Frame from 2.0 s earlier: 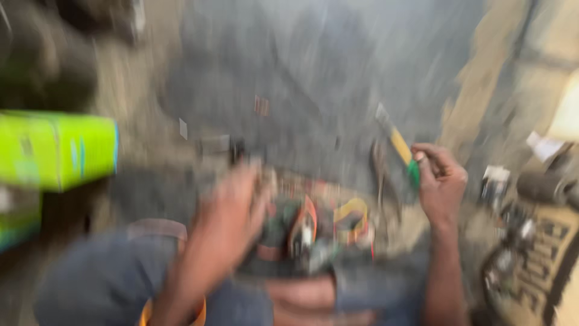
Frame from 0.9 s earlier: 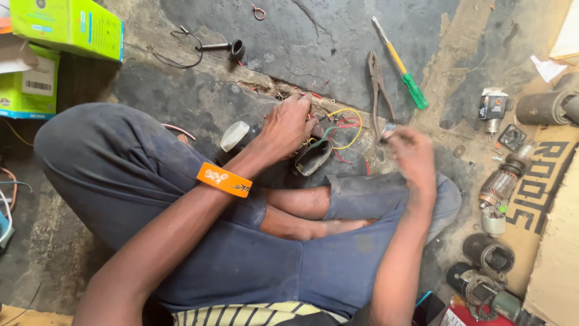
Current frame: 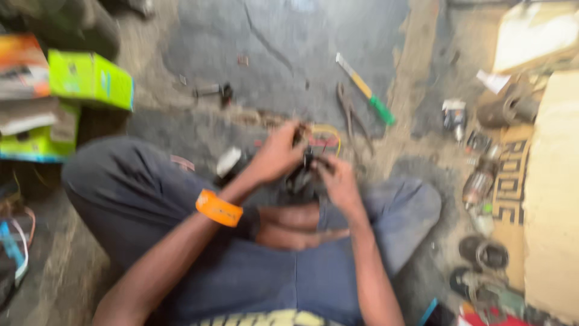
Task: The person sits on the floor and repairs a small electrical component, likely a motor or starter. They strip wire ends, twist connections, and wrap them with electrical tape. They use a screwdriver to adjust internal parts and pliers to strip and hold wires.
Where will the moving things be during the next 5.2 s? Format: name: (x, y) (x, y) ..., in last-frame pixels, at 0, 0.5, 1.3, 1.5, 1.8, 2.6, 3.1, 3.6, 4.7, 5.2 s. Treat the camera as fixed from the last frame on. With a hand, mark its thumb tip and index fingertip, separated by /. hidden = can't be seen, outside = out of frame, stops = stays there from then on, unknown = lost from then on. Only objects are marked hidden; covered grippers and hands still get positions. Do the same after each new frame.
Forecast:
black electrical tape roll: (309, 158) (307, 165) (305, 163) (304, 161) (305, 161) (316, 159) (316, 162) (328, 148) (318, 161) (339, 155)
left hand: (303, 141)/(304, 134) (307, 156)/(304, 150) (298, 153)/(299, 148) (299, 152)/(300, 144) (301, 148)/(304, 137) (309, 143)/(312, 138) (311, 145)/(309, 138) (312, 152)/(313, 143) (311, 150)/(314, 145) (317, 163)/(321, 156)
right hand: (315, 166)/(314, 160) (312, 171)/(310, 163) (311, 170)/(307, 161) (310, 169)/(307, 161) (309, 170)/(307, 164) (324, 167)/(319, 161) (321, 175)/(317, 167) (339, 165)/(333, 149) (322, 164)/(319, 157) (336, 152)/(338, 145)

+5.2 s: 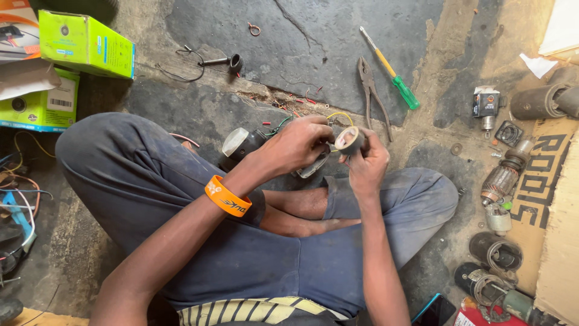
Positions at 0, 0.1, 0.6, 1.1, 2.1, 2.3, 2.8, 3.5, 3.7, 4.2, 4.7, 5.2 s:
black electrical tape roll: (349, 139) (348, 134) (327, 145) (333, 153) (319, 145) (318, 147) (329, 151) (336, 130) (329, 138) (325, 150) (345, 134) (320, 138)
orange indicator lamp with wires: hidden hidden hidden (307, 144) (290, 157) (286, 160) hidden hidden hidden hidden hidden (302, 150)
left hand: (325, 148)/(330, 141) (327, 151)/(335, 136) (325, 137)/(325, 128) (323, 134)/(325, 133) (319, 129)/(308, 141) (319, 130)/(316, 145) (320, 138)/(321, 133) (324, 137)/(323, 131) (321, 133)/(321, 134) (325, 131)/(325, 137) (331, 146)/(332, 142) (320, 125)/(318, 132)
right hand: (346, 136)/(349, 129) (343, 137)/(355, 124) (340, 139)/(337, 132) (345, 149)/(340, 142) (323, 154)/(326, 140) (323, 153)/(320, 145) (338, 146)/(337, 138) (342, 150)/(331, 139) (341, 143)/(335, 136) (334, 145)/(335, 136) (345, 136)/(351, 129) (341, 140)/(341, 136)

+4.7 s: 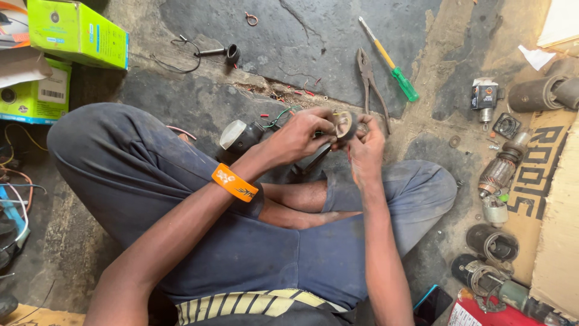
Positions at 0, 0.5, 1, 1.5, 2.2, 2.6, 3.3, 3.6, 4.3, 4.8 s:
black electrical tape roll: (346, 126) (321, 130) (328, 139) (330, 142) (370, 141) (394, 140) stops
orange indicator lamp with wires: hidden (301, 143) hidden hidden hidden (290, 145) (283, 154) (287, 147) (283, 155) (289, 146)
left hand: (332, 138)/(332, 134) (320, 117)/(317, 125) (323, 125)/(319, 124) (331, 134)/(319, 129) (327, 114)/(315, 119) (329, 96)/(308, 123) (337, 109)/(322, 140) (321, 99)/(316, 130) (325, 132)/(321, 132) (326, 119)/(323, 130)
right hand: (345, 128)/(351, 121) (341, 132)/(341, 128) (327, 135)/(325, 134) (317, 146)/(324, 126) (287, 247)/(289, 240) (375, 142)/(403, 135) (323, 134)/(321, 129) (333, 130)/(329, 125) (338, 127)/(338, 126) (333, 128)/(331, 121)

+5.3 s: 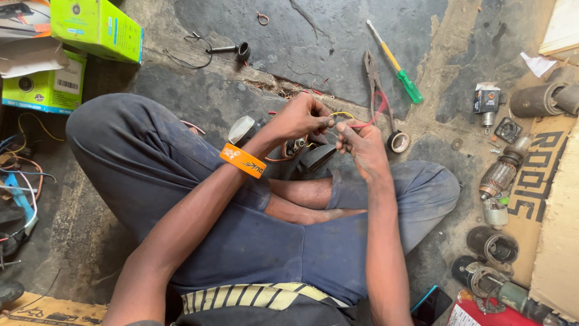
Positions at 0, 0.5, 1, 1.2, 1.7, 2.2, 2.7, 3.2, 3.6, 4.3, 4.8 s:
orange indicator lamp with wires: (295, 145) (295, 146) (296, 147) (295, 147) (296, 150) (306, 113) (324, 118) (314, 125) (314, 126) (309, 140) (309, 139)
left hand: (332, 119)/(327, 129) (330, 125)/(326, 134) (330, 126)/(330, 130) (326, 123)/(324, 127) (311, 139)/(308, 123) (322, 116)/(304, 103) (322, 139)/(337, 111) (334, 89)/(331, 106) (328, 90)/(334, 110) (336, 117)/(332, 128) (337, 114)/(326, 135)
right hand: (340, 126)/(338, 129) (335, 131)/(334, 129) (337, 126)/(332, 125) (338, 127)/(335, 137) (358, 116)/(355, 141) (318, 167)/(322, 146) (364, 121)/(349, 108) (372, 126)/(369, 113) (366, 135)/(368, 129) (324, 150)/(334, 139) (345, 143)/(344, 136)

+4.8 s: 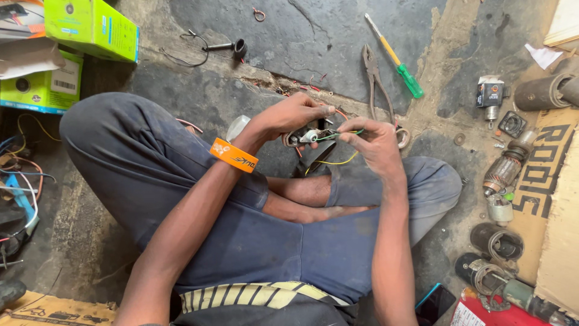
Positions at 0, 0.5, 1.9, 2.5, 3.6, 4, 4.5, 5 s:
orange indicator lamp with wires: (306, 135) (312, 139) (318, 132) (313, 103) (321, 86) (337, 123) (343, 146) (350, 182)
black lamp housing with stalk: (316, 157) (316, 157) (316, 157) (316, 157) (313, 140) (312, 148) stops
left hand: (333, 109)/(322, 130) (335, 112)/(338, 133) (339, 116)/(340, 122) (324, 82)/(323, 59) (337, 90)/(340, 43) (338, 134)/(356, 68) (338, 161)/(362, 85) (357, 192)/(372, 158)
right hand: (342, 138)/(342, 131) (347, 126)/(348, 120) (347, 123)/(346, 117) (342, 147)/(353, 126) (315, 141)/(334, 124) (401, 129)/(417, 119) (386, 101)/(377, 89) (500, 120)/(493, 97)

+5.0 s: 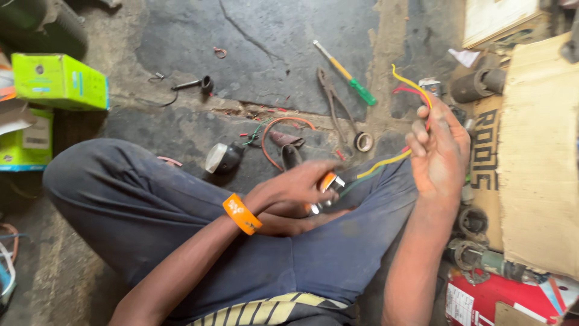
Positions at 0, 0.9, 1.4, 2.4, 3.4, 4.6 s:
orange indicator lamp with wires: (327, 188) (338, 173) (326, 156) hidden hidden hidden
black lamp housing with stalk: (290, 156) (290, 156) (289, 150) (288, 144) (291, 142) (290, 132)
left hand: (335, 197)/(343, 164) (349, 163)/(350, 172) (326, 148)/(323, 147) (287, 137)/(278, 138) (298, 118)/(285, 122) (290, 122)/(298, 117)
right hand: (438, 113)/(429, 96) (378, 149)/(372, 132) (347, 128)/(343, 113) (308, 142)/(312, 137) (296, 151)/(297, 145) (307, 139)/(301, 126)

